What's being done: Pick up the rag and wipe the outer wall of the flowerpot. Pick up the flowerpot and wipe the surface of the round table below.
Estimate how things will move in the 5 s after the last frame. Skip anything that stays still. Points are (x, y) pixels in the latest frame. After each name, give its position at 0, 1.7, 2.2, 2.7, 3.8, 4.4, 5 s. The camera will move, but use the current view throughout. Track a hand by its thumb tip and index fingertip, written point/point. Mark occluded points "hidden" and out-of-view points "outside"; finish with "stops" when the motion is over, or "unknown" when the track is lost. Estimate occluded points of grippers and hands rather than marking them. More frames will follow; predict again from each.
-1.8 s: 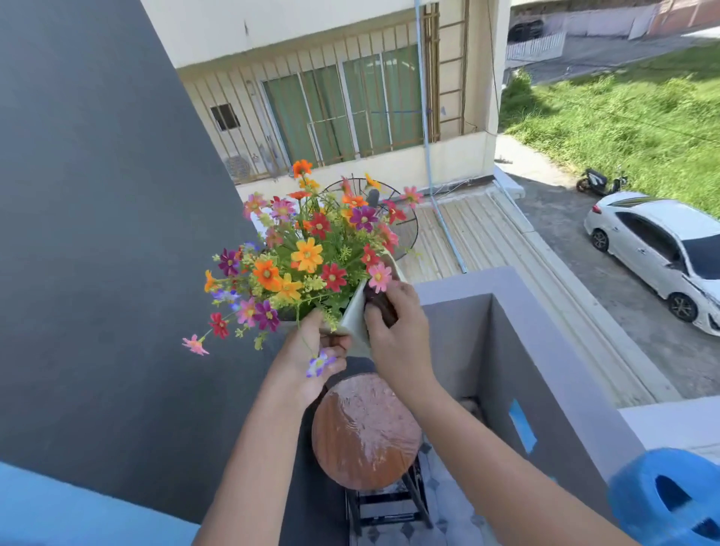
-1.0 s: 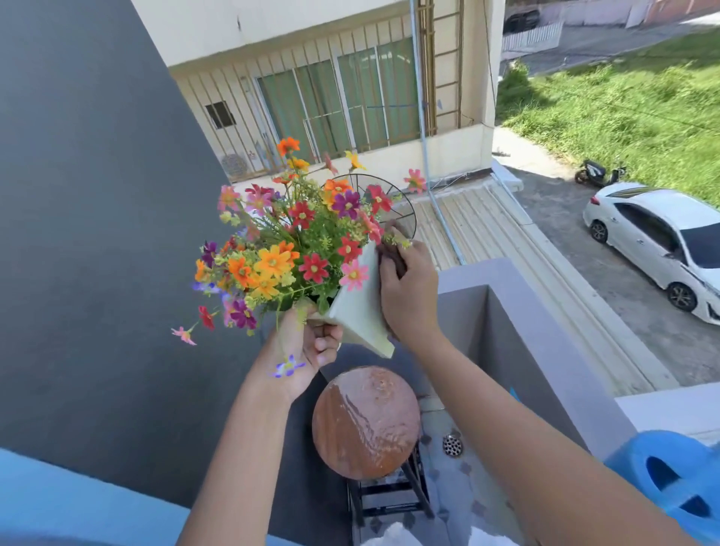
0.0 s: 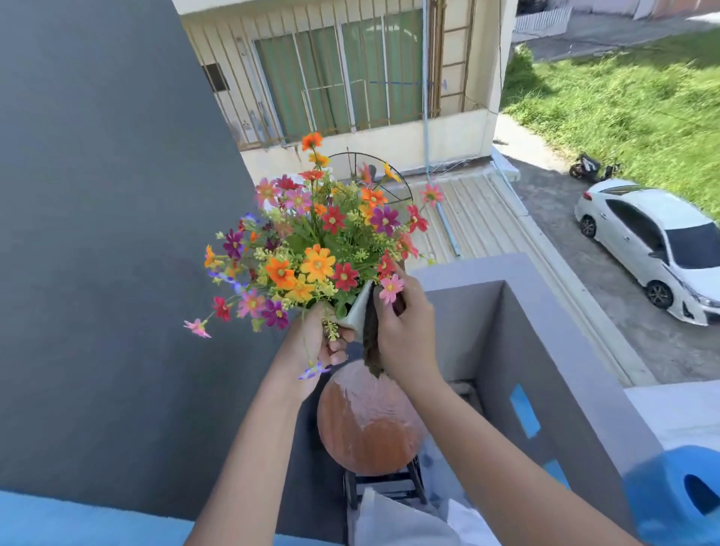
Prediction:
white flowerpot with colorful flowers: (321, 257) (318, 296) (320, 293) (315, 287) (315, 283) (317, 286) (320, 296)
brown rag: (374, 332) (339, 431) (397, 364) (347, 414) (360, 358) (351, 363) (403, 377)
left hand: (330, 315)/(331, 321) (319, 328)/(330, 326) (317, 323)/(328, 324) (318, 318)/(328, 318) (313, 299)/(326, 305) (316, 306)/(328, 310) (322, 324)/(334, 324)
right hand: (382, 292)/(378, 276) (346, 449)/(344, 429) (411, 377)/(408, 371) (347, 430)/(349, 409) (365, 370)/(362, 359) (355, 378)/(352, 364) (405, 387)/(408, 372)

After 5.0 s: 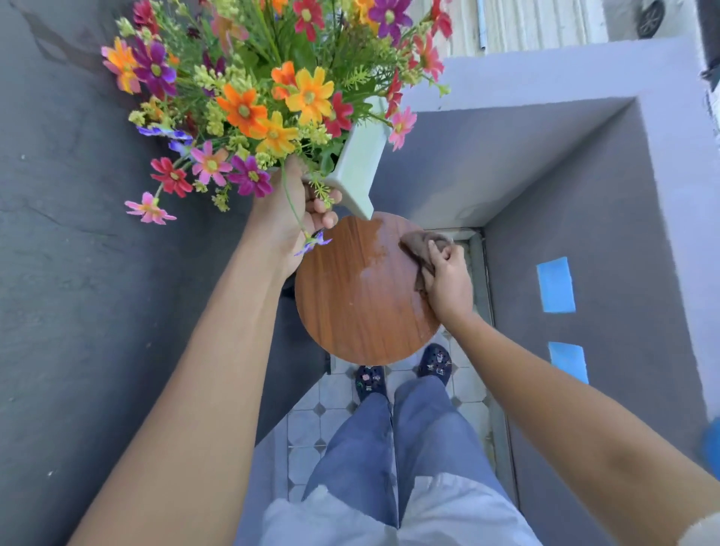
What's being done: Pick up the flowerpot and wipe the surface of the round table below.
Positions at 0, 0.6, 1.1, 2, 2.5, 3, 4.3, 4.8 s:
white flowerpot with colorful flowers: (295, 101) (315, 129) (305, 123) (296, 114) (293, 113) (291, 112) hidden (293, 110)
brown rag: (424, 248) (348, 338) (375, 326) (426, 284) (428, 257) (431, 231) hidden (378, 213)
left hand: (302, 171)/(327, 173) (319, 188)/(346, 196) (319, 186)/(346, 190) (309, 177)/(338, 181) unknown
right hand: (425, 264)/(432, 241) (361, 363)/(355, 331) (388, 353)/(383, 320) (446, 275)/(456, 254) unknown

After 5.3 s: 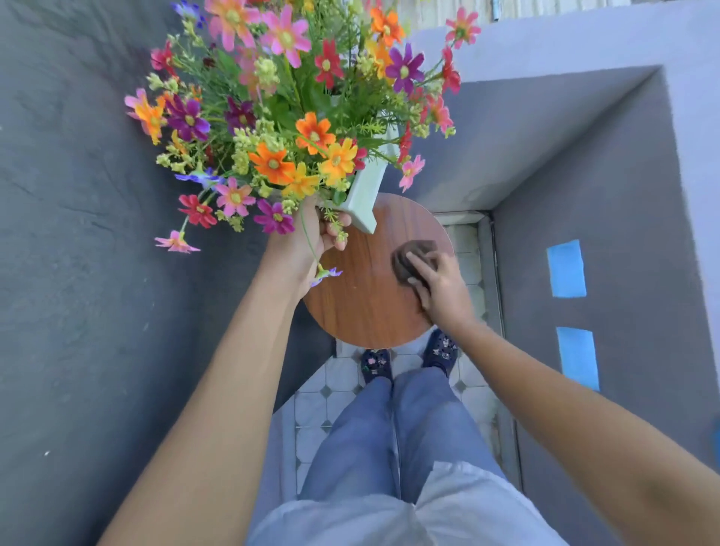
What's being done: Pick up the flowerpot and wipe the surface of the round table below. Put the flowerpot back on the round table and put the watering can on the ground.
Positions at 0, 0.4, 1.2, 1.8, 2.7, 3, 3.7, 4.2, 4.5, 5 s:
white flowerpot with colorful flowers: (306, 141) (322, 185) (352, 251) (364, 240) (339, 224) (339, 224) (339, 224) (339, 224) (339, 224) hidden
brown rag: (413, 260) (369, 320) (449, 322) (528, 364) outside outside outside (681, 425) (534, 357) (489, 336)
blue watering can: outside outside outside outside outside outside (654, 372) (504, 326) (468, 310) (454, 299)
left hand: (315, 204)/(339, 201) (335, 251)/(355, 254) (395, 324)/(410, 318) (430, 329)/(444, 327) outside outside outside (562, 352)/(558, 356) (493, 319)/(489, 326) (465, 307)/(461, 312)
right hand: (415, 278)/(412, 257) (376, 341)/(365, 321) (445, 340)/(453, 318) (527, 371)/(540, 345) outside outside outside (676, 422)/(689, 395) (532, 353)/(540, 341) (496, 336)/(500, 329)

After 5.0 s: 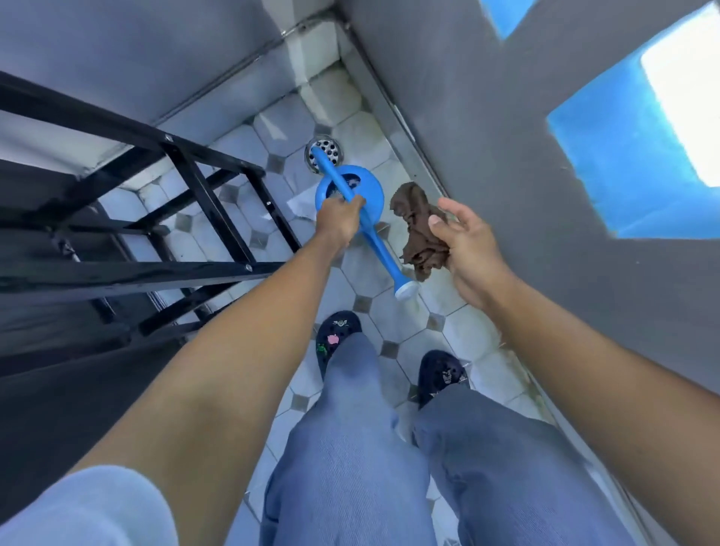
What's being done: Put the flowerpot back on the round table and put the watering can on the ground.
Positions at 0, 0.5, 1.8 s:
brown rag: (420, 229) (397, 211) (337, 185)
blue watering can: (350, 198) (346, 199) (353, 219)
left hand: (361, 200)/(358, 212) (355, 198)/(354, 209) (307, 187)/(313, 189)
right hand: (430, 223)/(436, 205) (400, 226)/(410, 191) (356, 174)/(361, 158)

